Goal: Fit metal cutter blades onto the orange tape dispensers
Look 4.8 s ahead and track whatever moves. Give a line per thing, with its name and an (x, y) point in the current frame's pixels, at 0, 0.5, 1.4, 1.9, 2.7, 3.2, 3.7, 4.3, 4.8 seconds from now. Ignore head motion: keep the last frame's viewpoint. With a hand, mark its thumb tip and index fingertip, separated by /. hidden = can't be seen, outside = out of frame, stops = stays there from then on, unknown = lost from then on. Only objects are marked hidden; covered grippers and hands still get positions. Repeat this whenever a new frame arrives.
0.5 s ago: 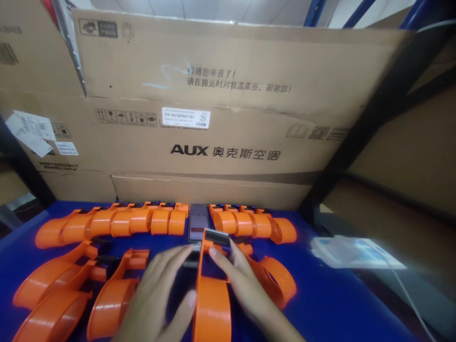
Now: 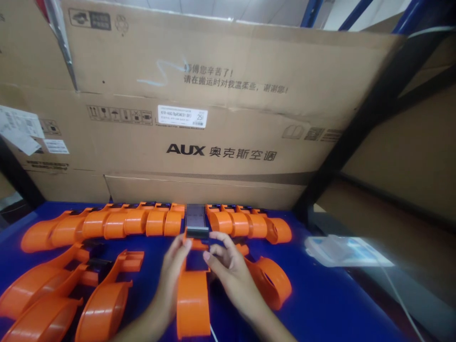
orange tape dispenser: (193, 290) (195, 295) (196, 299) (190, 300) (180, 303) (183, 307) (184, 306) (183, 306) (188, 303)
black blade cover: (197, 233) (195, 237) (197, 238) (189, 236) (177, 234) (182, 238) (184, 237) (184, 239) (194, 243)
blue plastic side clip: hidden (205, 248) (206, 250) (200, 245) (190, 236) (197, 241) (199, 242) (201, 245) (211, 253)
right hand: (204, 248)/(207, 235) (201, 251)/(205, 263) (209, 256)/(213, 270) (220, 253)/(215, 243) (210, 283)/(221, 256) (229, 266)/(228, 266) (225, 259)/(228, 261) (223, 279)/(227, 248) (222, 260)/(224, 255)

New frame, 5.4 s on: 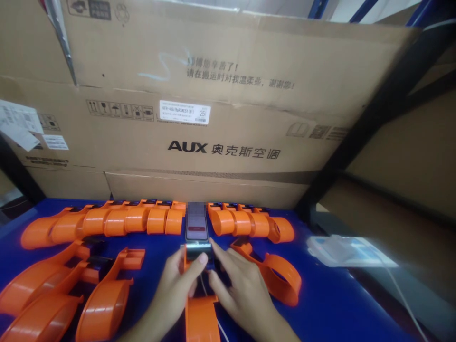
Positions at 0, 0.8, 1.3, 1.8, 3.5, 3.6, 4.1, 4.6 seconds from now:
orange tape dispenser: (200, 309) (196, 307) (198, 309) (198, 315) (193, 309) (194, 310) (177, 295) (186, 303)
black blade cover: (198, 251) (193, 249) (194, 250) (198, 256) (199, 249) (201, 251) (208, 247) (208, 248)
metal cutter blade: hidden hidden hidden hidden hidden hidden (176, 231) (188, 238)
left hand: (206, 252)/(204, 257) (201, 248)/(198, 256) (204, 249)/(202, 255) (210, 258)/(204, 258) (193, 238)/(197, 251) (195, 240)/(199, 251) (170, 227)/(179, 235) (181, 232)/(194, 251)
right hand: (214, 266)/(207, 239) (209, 266)/(201, 236) (214, 267)/(207, 234) (221, 264)/(207, 243) (213, 260)/(204, 241) (211, 261)/(201, 247) (220, 248)/(213, 240) (216, 251)/(210, 246)

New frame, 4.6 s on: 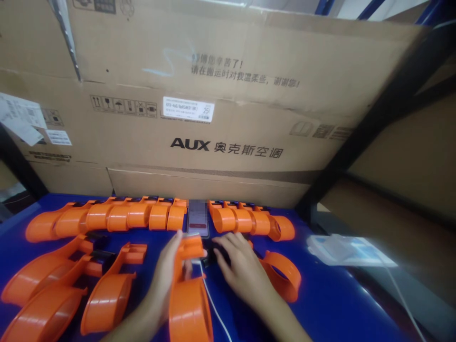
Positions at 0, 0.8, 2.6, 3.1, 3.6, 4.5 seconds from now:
orange tape dispenser: (188, 297) (203, 300) (191, 270) (150, 283) (129, 285) (127, 286)
orange tape dispenser: (158, 215) (158, 215) (158, 215) (158, 215) (158, 215) (152, 194)
metal cutter blade: (190, 235) (210, 240) hidden (190, 270) stops
left hand: (183, 228)/(196, 247) (210, 254)/(207, 246) (176, 239)/(177, 220) (146, 302)/(163, 260) (117, 312)/(139, 262) (149, 206)/(164, 183)
right hand: (218, 248)/(211, 242) (218, 241)/(216, 243) (201, 315)/(200, 243) (210, 282)/(208, 235) (219, 260)/(214, 232) (225, 252)/(217, 235)

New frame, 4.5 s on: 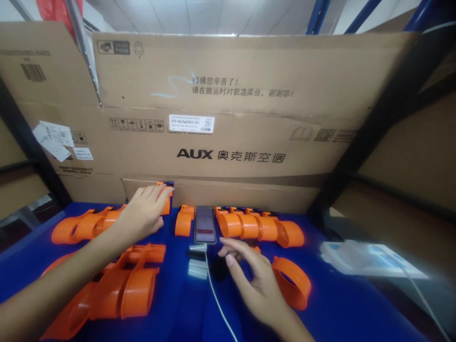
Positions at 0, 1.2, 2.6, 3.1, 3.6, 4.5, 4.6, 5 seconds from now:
orange tape dispenser: (161, 200) (210, 291) hidden (201, 295) (202, 304) (209, 301) (211, 301) (207, 294)
black blade cover: hidden (214, 235) hidden (205, 238) (203, 250) (202, 248) (204, 248) (201, 245)
blue plastic side clip: hidden (223, 247) hidden (216, 250) (216, 261) (216, 256) stops
left hand: (159, 212)/(172, 191) (207, 242)/(207, 238) unknown
right hand: (229, 254)/(221, 238) (216, 250)/(214, 258) (198, 278)/(196, 276) (218, 259)/(218, 231) (219, 266)/(212, 244) (217, 261)/(212, 242) (218, 259)/(212, 240) (221, 263)/(210, 241)

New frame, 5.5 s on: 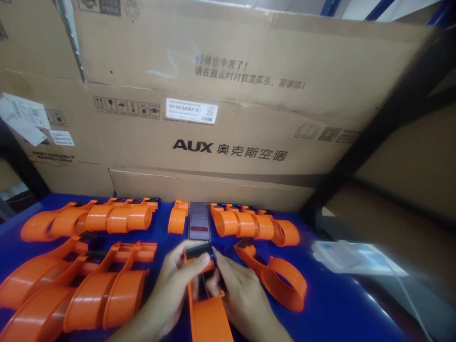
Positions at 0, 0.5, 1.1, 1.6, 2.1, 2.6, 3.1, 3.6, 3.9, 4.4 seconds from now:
orange tape dispenser: (207, 312) (201, 312) (205, 316) (194, 312) (196, 312) (195, 311) (187, 306) (194, 312) (211, 309) (210, 308)
black blade cover: (198, 251) (198, 248) (199, 252) (196, 249) (197, 249) (209, 255) (211, 257) hidden hidden hidden
blue plastic side clip: (213, 257) (211, 260) (217, 266) (234, 249) (231, 246) hidden hidden hidden hidden hidden
metal cutter blade: hidden hidden hidden hidden hidden (194, 245) (188, 237) (201, 247) (209, 243) (208, 242)
left hand: (210, 253)/(210, 248) (204, 247)/(206, 250) (205, 250)/(204, 257) (197, 246)/(200, 252) (199, 248)/(201, 251) (199, 244)/(195, 241) (187, 236)/(189, 241) (198, 245)/(197, 247) (210, 258)/(205, 245) (209, 257)/(204, 238)
right hand: (218, 272)/(208, 246) (217, 266)/(211, 256) (219, 268)/(213, 264) (232, 242)/(228, 239) (235, 243)/(227, 238) (217, 262)/(207, 248) (211, 259)/(204, 251) (214, 249)/(209, 243) (220, 244)/(217, 249) (223, 244)/(219, 244)

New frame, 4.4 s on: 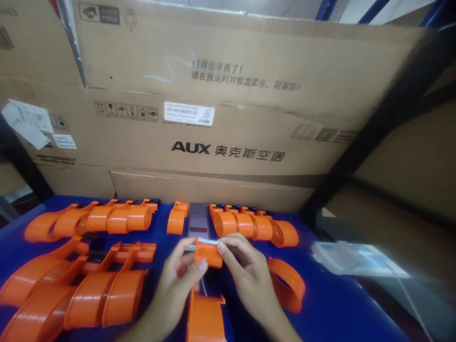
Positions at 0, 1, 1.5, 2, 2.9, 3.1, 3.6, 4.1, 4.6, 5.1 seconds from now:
orange tape dispenser: (206, 307) (171, 302) (155, 299) (177, 290) (195, 264) (165, 240) (155, 219) stops
orange tape dispenser: (140, 218) (140, 218) (140, 218) (140, 218) (140, 218) (140, 218) (140, 218) (140, 218) (137, 216) (129, 204)
metal cutter blade: (205, 242) (223, 237) (197, 274) hidden hidden (193, 279) stops
left hand: (205, 256)/(201, 238) (178, 242)/(186, 231) (161, 236)/(169, 260) (173, 236)/(174, 228) (195, 294)/(200, 247) (166, 261)/(172, 223) (151, 235)/(160, 212) (142, 230)/(158, 199) (134, 225)/(149, 202) (128, 217)/(146, 192)
right hand: (219, 243)/(216, 244) (234, 236)/(232, 241) (202, 269)/(196, 274) (212, 296)/(203, 246) (208, 288)/(209, 241) (217, 265)/(213, 234) (221, 258)/(210, 254) (221, 260)/(209, 264) (225, 254)/(216, 267) (206, 269)/(208, 285)

